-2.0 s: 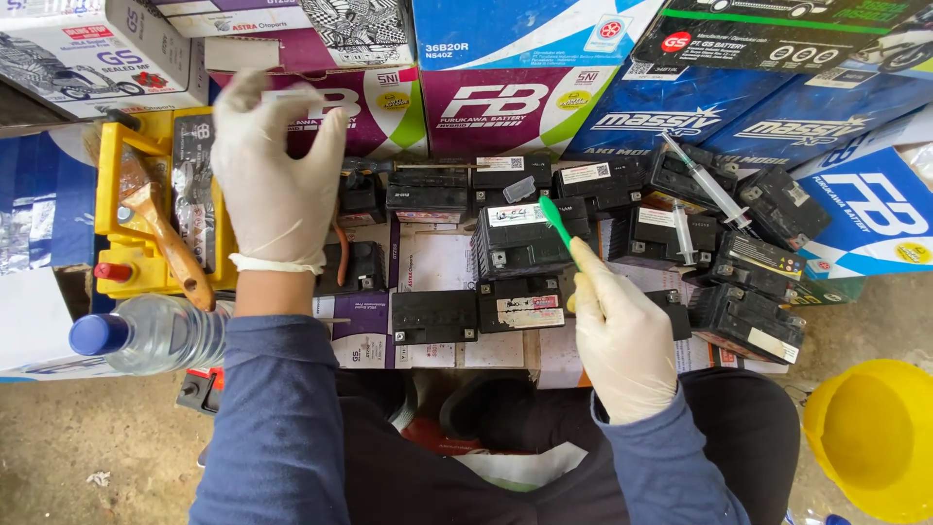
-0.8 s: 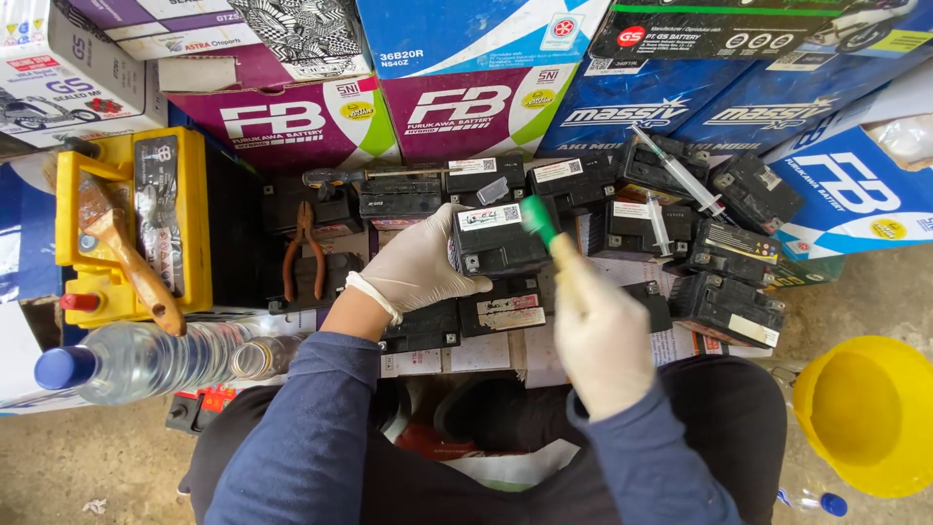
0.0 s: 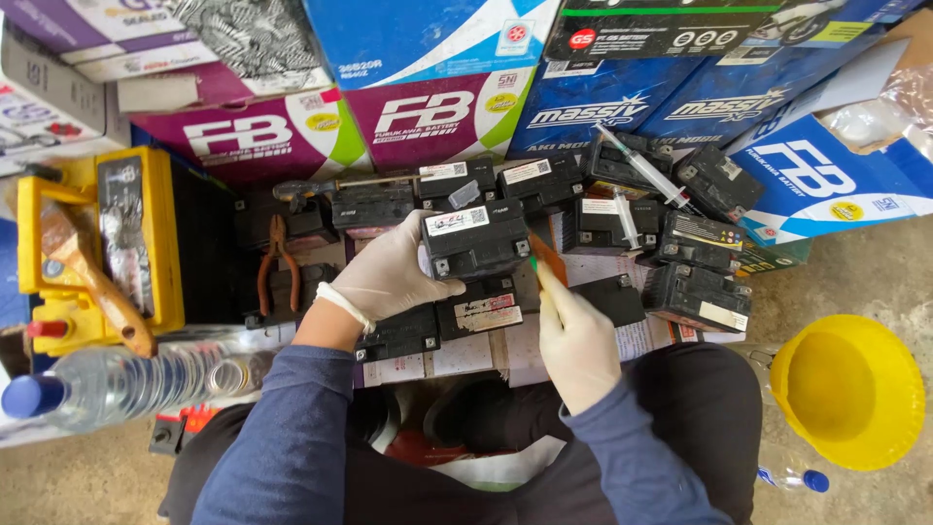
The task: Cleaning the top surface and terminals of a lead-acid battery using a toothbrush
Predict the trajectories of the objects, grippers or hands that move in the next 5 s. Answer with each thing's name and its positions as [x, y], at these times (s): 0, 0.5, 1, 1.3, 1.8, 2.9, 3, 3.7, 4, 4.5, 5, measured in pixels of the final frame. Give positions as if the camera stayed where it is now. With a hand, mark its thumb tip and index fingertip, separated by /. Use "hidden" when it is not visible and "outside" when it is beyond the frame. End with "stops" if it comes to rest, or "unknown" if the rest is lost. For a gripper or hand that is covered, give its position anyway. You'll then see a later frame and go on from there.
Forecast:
green toothbrush with yellowish handle: [541, 271] [544, 279] [600, 261] [571, 279] [536, 275] [540, 277] [480, 306] [485, 306] [518, 247] [528, 235] [525, 233]
left hand: [469, 293]/[447, 223] [466, 294]/[445, 224] [473, 293]/[458, 189] [471, 266]/[451, 196] [466, 238]/[455, 192] [468, 228]/[459, 191] [466, 229]/[458, 195] [465, 230]/[455, 194] [465, 228]/[457, 194] [467, 231]/[459, 194] [469, 236]/[459, 195]
right hand: [545, 296]/[539, 266] [558, 310]/[548, 286] [606, 291]/[604, 267] [576, 310]/[576, 281] [549, 309]/[543, 280] [544, 311]/[543, 280] [493, 341]/[485, 313] [495, 338]/[491, 311] [524, 281]/[521, 253] [537, 270]/[533, 233] [532, 269]/[532, 234]

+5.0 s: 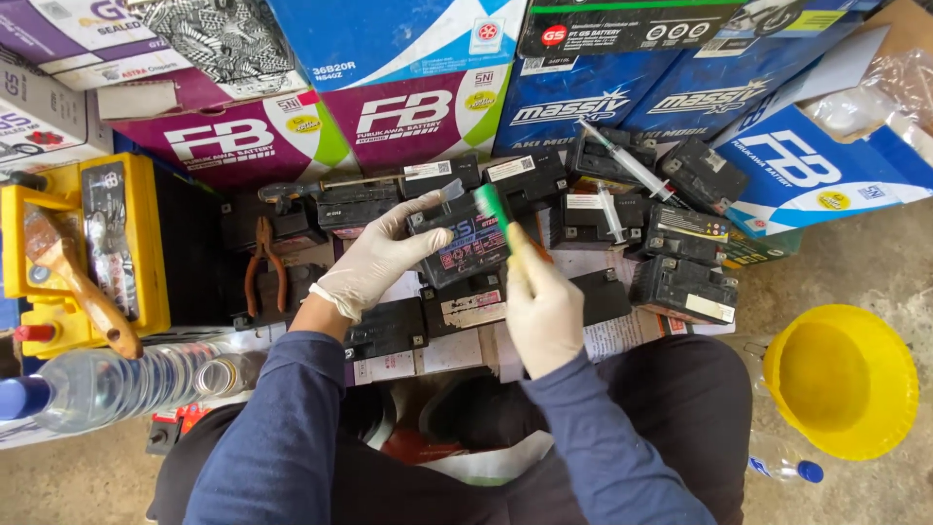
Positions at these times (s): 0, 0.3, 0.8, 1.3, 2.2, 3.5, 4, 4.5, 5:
green toothbrush with yellowish handle: [509, 229] [510, 232] [462, 260] [471, 248] [482, 284] [518, 262] [522, 247] [476, 267] [483, 274]
left hand: [454, 233]/[444, 193] [455, 236]/[446, 193] [443, 236]/[441, 195] [418, 195]/[446, 187] [429, 201]/[443, 196] [451, 236]/[437, 189] [448, 271]/[419, 165] [448, 279]/[429, 182] [447, 284]/[406, 165]
right hand: [517, 265]/[515, 229] [518, 259]/[516, 226] [472, 290]/[465, 259] [483, 279]/[475, 251] [495, 320]/[486, 288] [523, 295]/[523, 259] [527, 282]/[534, 246] [488, 306]/[486, 260] [506, 304]/[491, 271]

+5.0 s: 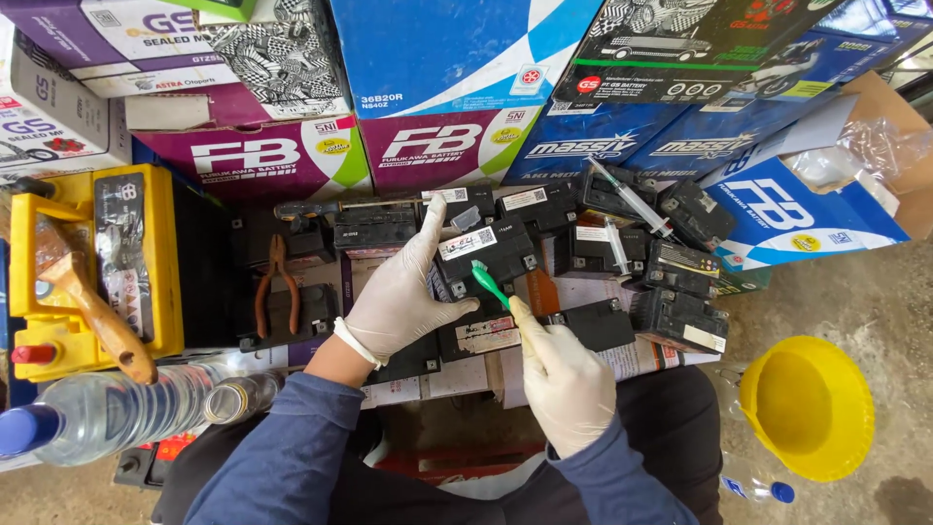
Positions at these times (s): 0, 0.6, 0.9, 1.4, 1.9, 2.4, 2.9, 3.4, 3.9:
green toothbrush with yellowish handle: [509, 302] [514, 311] [514, 310] [529, 287] [531, 282] [533, 266] [543, 273] [527, 295] [507, 290]
left hand: [472, 310]/[441, 193] [469, 310]/[449, 195] [472, 307]/[446, 194] [473, 307]/[452, 196] [482, 308]/[461, 191] [488, 305]/[451, 182] [487, 297]/[469, 217] [484, 297]/[467, 212] [491, 294]/[472, 199]
right hand: [530, 332]/[519, 300] [543, 349]/[519, 307] [554, 354]/[518, 309] [568, 318]/[530, 285] [554, 314]/[533, 281] [545, 296]/[535, 262] [556, 304]/[549, 272] [543, 333]/[537, 290] [518, 330]/[517, 282]

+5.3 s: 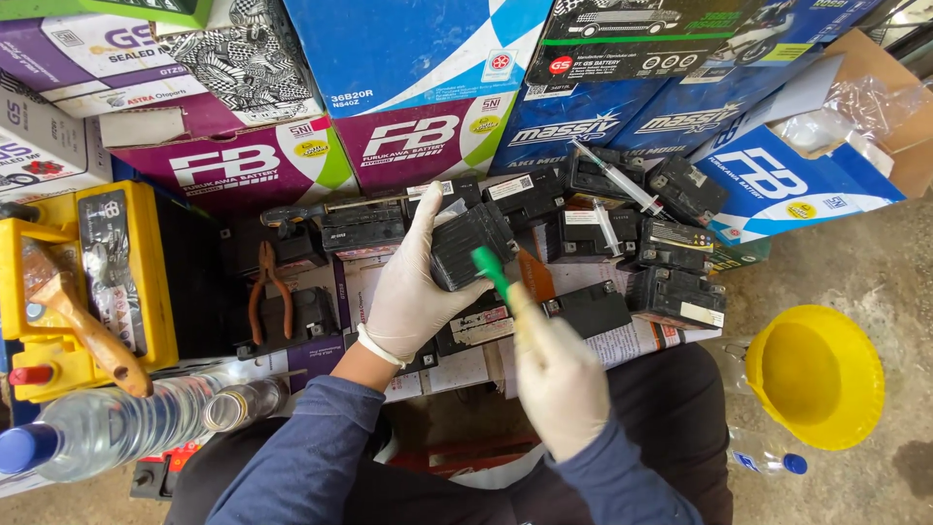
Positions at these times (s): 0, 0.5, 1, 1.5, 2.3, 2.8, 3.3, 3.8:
green toothbrush with yellowish handle: [509, 290] [517, 287] [488, 305] [507, 293] [497, 270] [519, 258] [536, 251] [538, 261]
left hand: [489, 281]/[437, 184] [487, 287]/[438, 187] [491, 285]/[441, 188] [496, 284]/[445, 174] [492, 285]/[415, 173] [492, 288]/[410, 173] [497, 282]/[455, 207] [491, 282]/[457, 209]
right hand: [520, 330]/[521, 287] [528, 325]/[532, 280] [501, 341]/[497, 300] [518, 305]/[501, 311] [498, 281]/[509, 290] [526, 276]/[524, 286] [546, 265]/[541, 268] [545, 281]/[544, 287]

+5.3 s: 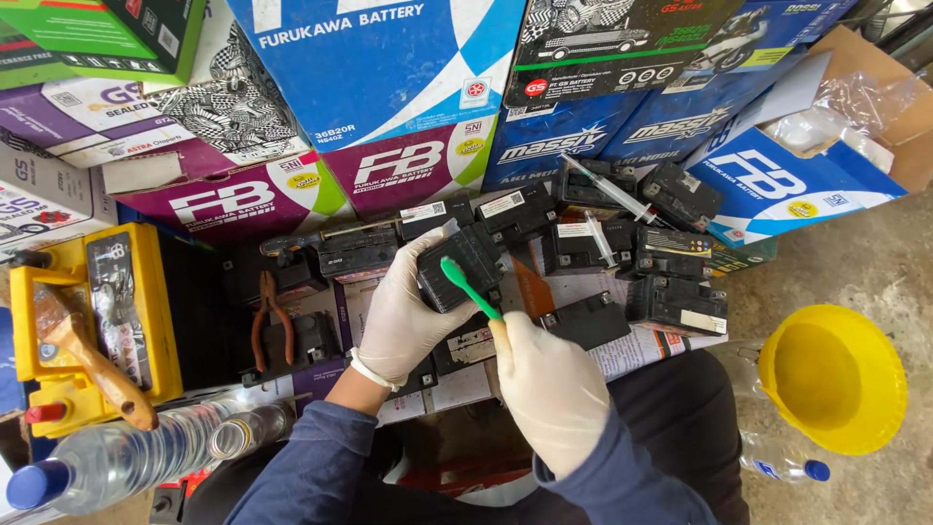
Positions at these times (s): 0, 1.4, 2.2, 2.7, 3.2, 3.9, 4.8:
green toothbrush with yellowish handle: [491, 312] [526, 309] [490, 326] [497, 331] [505, 279] [469, 302] [510, 300]
left hand: [481, 300]/[444, 232] [481, 306]/[444, 234] [482, 308]/[406, 206] [473, 304]/[405, 204] [478, 304]/[391, 201] [473, 301]/[392, 202] [480, 306]/[426, 216]
right hand: [497, 330]/[512, 349] [531, 328]/[531, 327] [501, 349]/[502, 354] [505, 350]/[502, 347] [511, 292]/[525, 309] [473, 315]/[493, 328] [518, 319]/[516, 331]

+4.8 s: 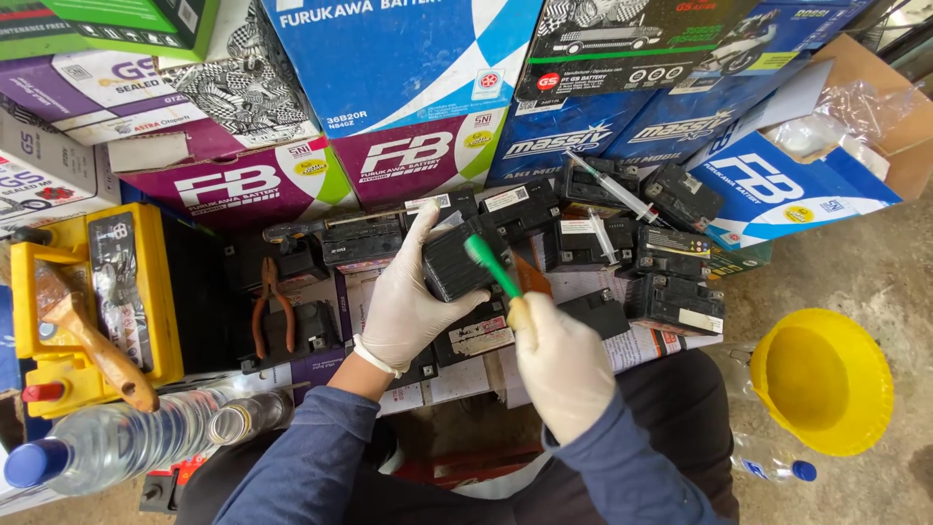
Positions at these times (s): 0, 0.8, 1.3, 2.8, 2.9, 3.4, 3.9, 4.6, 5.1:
green toothbrush with yellowish handle: [513, 292] [504, 324] [523, 303] [533, 289] [522, 267] [476, 325] [512, 314] [570, 289] [542, 289]
small black GS battery with handwritten white label: [466, 258] [466, 258] [467, 256] [463, 257] [465, 257] [466, 256] [465, 260] [482, 259] [476, 283]
left hand: [484, 296]/[433, 205] [484, 298]/[430, 198] [485, 295]/[429, 195] [485, 294]/[431, 198] [485, 295]/[433, 196] [488, 298]/[424, 193] [489, 301]/[414, 187] [504, 290]/[473, 214] [480, 324]/[448, 247]
right hand: [521, 310]/[519, 323] [511, 342]/[503, 346] [531, 322]/[518, 333] [538, 310]/[546, 314] [526, 284]/[534, 296] [482, 337]/[490, 336] [518, 333]/[520, 333] [580, 313]/[573, 278] [554, 314]/[545, 284]

